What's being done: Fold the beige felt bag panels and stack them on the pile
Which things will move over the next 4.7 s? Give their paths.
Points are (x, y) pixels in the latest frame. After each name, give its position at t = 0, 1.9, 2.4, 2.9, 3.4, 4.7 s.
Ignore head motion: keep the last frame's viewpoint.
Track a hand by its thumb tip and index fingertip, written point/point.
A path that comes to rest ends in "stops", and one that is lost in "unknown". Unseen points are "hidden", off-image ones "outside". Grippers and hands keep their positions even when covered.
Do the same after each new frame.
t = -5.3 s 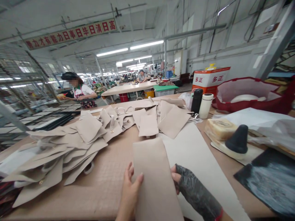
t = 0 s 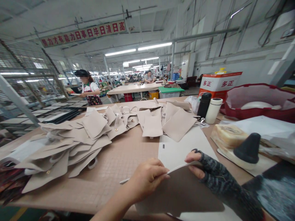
beige felt bag panel: (179, 125) (179, 125) (179, 125) (180, 134) (168, 183) (162, 183)
left hand: (168, 176)/(170, 179) (184, 190)/(186, 189) unknown

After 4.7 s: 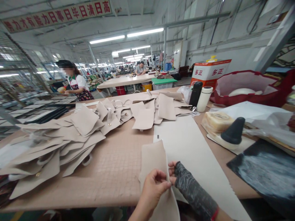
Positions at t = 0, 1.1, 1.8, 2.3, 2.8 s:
beige felt bag panel: (157, 172) (153, 176) (151, 176) (150, 176) (146, 177)
left hand: (171, 183)/(164, 179) (167, 186)/(165, 185) (161, 181)/(162, 186) (165, 187)/(161, 188) (159, 186)/(158, 192)
right hand: (169, 178)/(170, 167) (169, 185)/(171, 176) (164, 181)/(168, 175) (166, 184)/(169, 177) (161, 181)/(164, 178)

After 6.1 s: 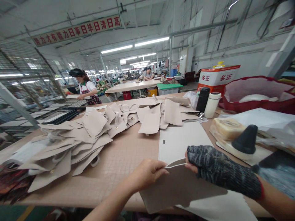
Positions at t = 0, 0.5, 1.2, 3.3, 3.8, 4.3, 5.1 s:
beige felt bag panel: (177, 186) (173, 187) (184, 193) hidden hidden hidden hidden
beige felt bag panel: (172, 113) (172, 113) (172, 113) (172, 113) (164, 119) (163, 168) (159, 177)
left hand: (166, 173)/(169, 175) (160, 169)/(160, 176) (174, 171)/(177, 177) unknown
right hand: (189, 159)/(189, 162) (208, 168)/(195, 141) (187, 157)/(187, 162) unknown

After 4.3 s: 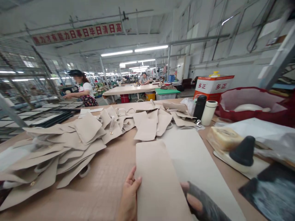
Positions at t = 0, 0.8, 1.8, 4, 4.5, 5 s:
beige felt bag panel: (159, 183) (155, 197) (154, 197) (170, 214) (176, 200) (176, 200)
left hand: (142, 177)/(136, 166) (147, 183)/(145, 180) (149, 182)/(148, 193) (134, 191)/(135, 196) (140, 185)/(143, 190) (148, 185)/(154, 188)
right hand: (183, 187)/(177, 188) (167, 189)/(170, 197) (167, 174)/(168, 180) unknown

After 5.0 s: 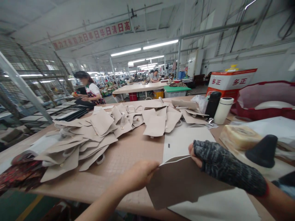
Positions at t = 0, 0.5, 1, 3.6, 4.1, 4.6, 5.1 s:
beige felt bag panel: (184, 182) (185, 186) (177, 186) hidden hidden hidden hidden
beige felt bag panel: (155, 126) (155, 126) (155, 126) (154, 123) (162, 174) (159, 180) (158, 183)
left hand: (158, 171)/(163, 174) (165, 165)/(166, 172) (156, 165)/(159, 169) (157, 134)/(157, 133) (174, 206)/(179, 206) (172, 180)/(164, 187) (169, 191)/(165, 196)
right hand: (195, 154)/(190, 154) (193, 158)/(190, 159) (201, 159)/(199, 157) (202, 166)/(199, 160) (176, 171)/(178, 174) (171, 183)/(172, 189) (170, 191)/(171, 194)

